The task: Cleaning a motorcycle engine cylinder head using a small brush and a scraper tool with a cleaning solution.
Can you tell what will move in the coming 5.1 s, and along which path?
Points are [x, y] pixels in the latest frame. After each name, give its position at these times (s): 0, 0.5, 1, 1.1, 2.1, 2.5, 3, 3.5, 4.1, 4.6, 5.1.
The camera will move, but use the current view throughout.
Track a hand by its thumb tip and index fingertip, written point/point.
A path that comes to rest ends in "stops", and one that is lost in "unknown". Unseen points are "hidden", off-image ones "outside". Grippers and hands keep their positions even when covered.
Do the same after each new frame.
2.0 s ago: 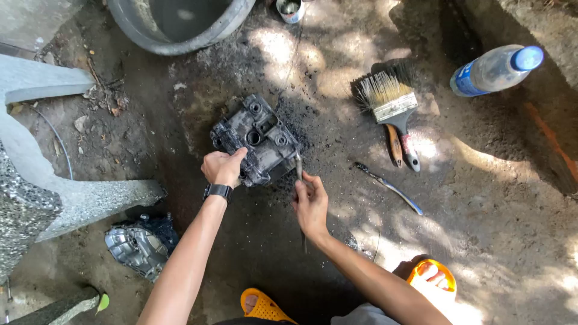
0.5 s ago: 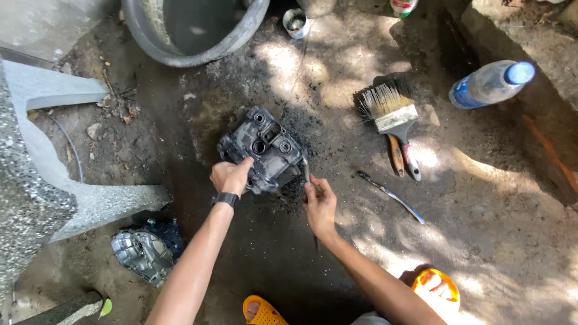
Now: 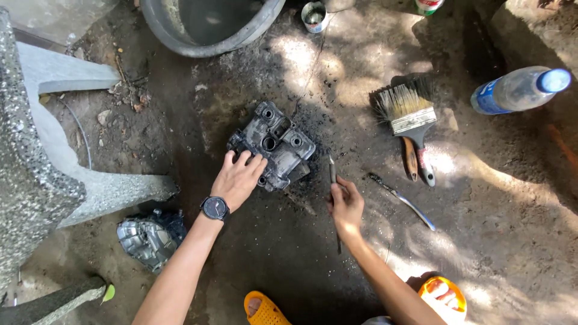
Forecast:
thin metal scraper: [334, 188] [316, 186] [316, 186] [315, 190] [317, 187] [316, 190] [316, 190] [316, 191] [315, 182] [327, 178] [317, 185]
right hand: [334, 186]/[334, 179] [315, 182]/[316, 174] [313, 182]/[314, 174] [313, 187]/[313, 179] [315, 184]/[316, 177] [315, 186]/[314, 179] [314, 185]/[314, 177] [315, 185]/[313, 178] [313, 180]/[314, 172] [322, 176]/[325, 163] [315, 185]/[315, 178]

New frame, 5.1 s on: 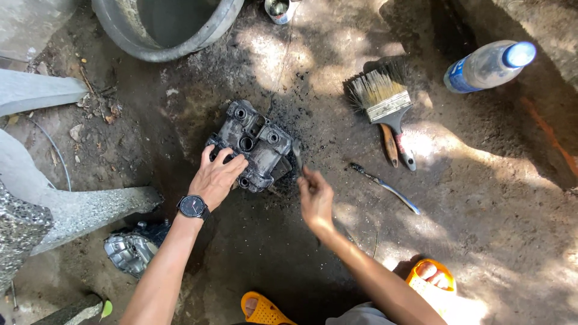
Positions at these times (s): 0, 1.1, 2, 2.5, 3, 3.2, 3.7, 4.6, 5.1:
thin metal scraper: [303, 179] [307, 173] [316, 164] [322, 171] [316, 169] [307, 183] [307, 189] [304, 190] [301, 192]
left hand: [230, 175]/[245, 161] [235, 171]/[246, 159] [238, 169]/[248, 163] [237, 168]/[248, 162] [237, 171]/[248, 164] [239, 168]/[250, 159] stops
right hand: [301, 179]/[301, 172] [302, 176]/[295, 160] [309, 161]/[305, 151] [316, 171]/[312, 160] [314, 171]/[308, 162] [304, 184]/[302, 175] [301, 188]/[299, 180] [299, 189]/[298, 182] [299, 193]/[300, 184]

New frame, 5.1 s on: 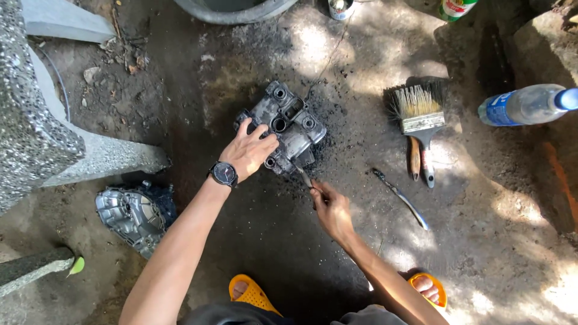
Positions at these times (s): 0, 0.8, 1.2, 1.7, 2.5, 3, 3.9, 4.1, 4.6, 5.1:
thin metal scraper: [315, 190] [311, 188] [315, 190] [323, 178] [351, 151] [331, 179] [328, 168] [326, 174] [324, 178] [320, 177]
left hand: [262, 151]/[275, 143] [264, 149]/[276, 142] [265, 150]/[274, 143] [263, 148]/[272, 142] [260, 142]/[249, 149] [261, 132]/[244, 129] stops
right hand: [314, 190]/[315, 183] [306, 187]/[303, 182] [314, 192]/[312, 184] [319, 177]/[314, 166] [340, 150]/[340, 142] [329, 180]/[328, 173] [323, 163]/[322, 158] [323, 173]/[321, 166] [322, 165]/[323, 162] [317, 168]/[318, 163]

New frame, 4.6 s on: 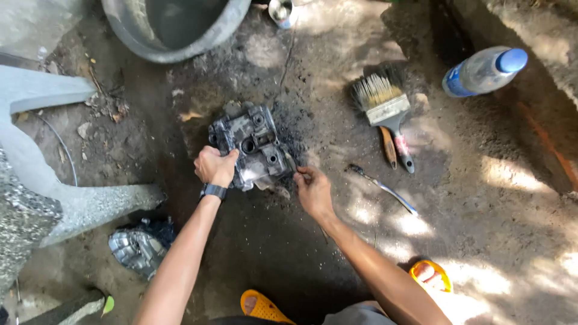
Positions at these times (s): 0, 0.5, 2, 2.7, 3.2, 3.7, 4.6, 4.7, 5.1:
thin metal scraper: [303, 185] [298, 186] [305, 181] [302, 187] [301, 191] [303, 190] [317, 187] [311, 177] [313, 178]
right hand: [298, 174]/[300, 170] [293, 178]/[294, 172] [300, 179]/[302, 169] [296, 177]/[298, 172] [293, 180]/[296, 174] [296, 178]/[298, 173] [313, 186]/[311, 180] [305, 174]/[304, 168] [309, 176]/[306, 174]

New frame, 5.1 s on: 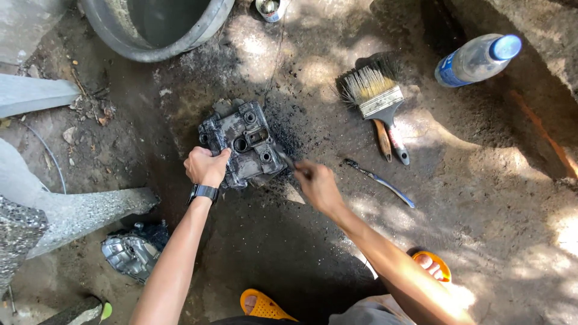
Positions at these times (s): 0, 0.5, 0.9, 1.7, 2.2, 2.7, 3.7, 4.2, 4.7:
thin metal scraper: [303, 175] [307, 188] [309, 176] [309, 187] [304, 180] [309, 183] [314, 191] [309, 185] [330, 188]
right hand: [299, 174]/[296, 171] [304, 186]/[300, 176] [303, 174]/[297, 166] [307, 182]/[301, 175] [297, 179]/[292, 166] [306, 187]/[298, 172] [304, 192]/[295, 183] [301, 186]/[289, 175] [318, 185]/[316, 169]

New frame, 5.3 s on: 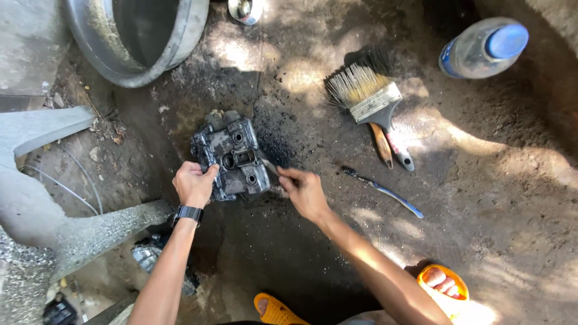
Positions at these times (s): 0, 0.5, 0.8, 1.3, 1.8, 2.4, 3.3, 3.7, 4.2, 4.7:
thin metal scraper: [290, 180] [290, 182] [289, 180] [282, 178] [280, 170] [282, 169] [278, 161] [275, 158] [274, 160] [281, 170]
right hand: [282, 180]/[280, 168] [283, 182]/[280, 172] [283, 180]/[280, 168] [276, 176]/[272, 164] [274, 171]/[272, 161] [276, 167]/[274, 158] [273, 163]/[269, 153] [267, 153]/[263, 147] [269, 160]/[267, 156] [277, 173]/[272, 163]

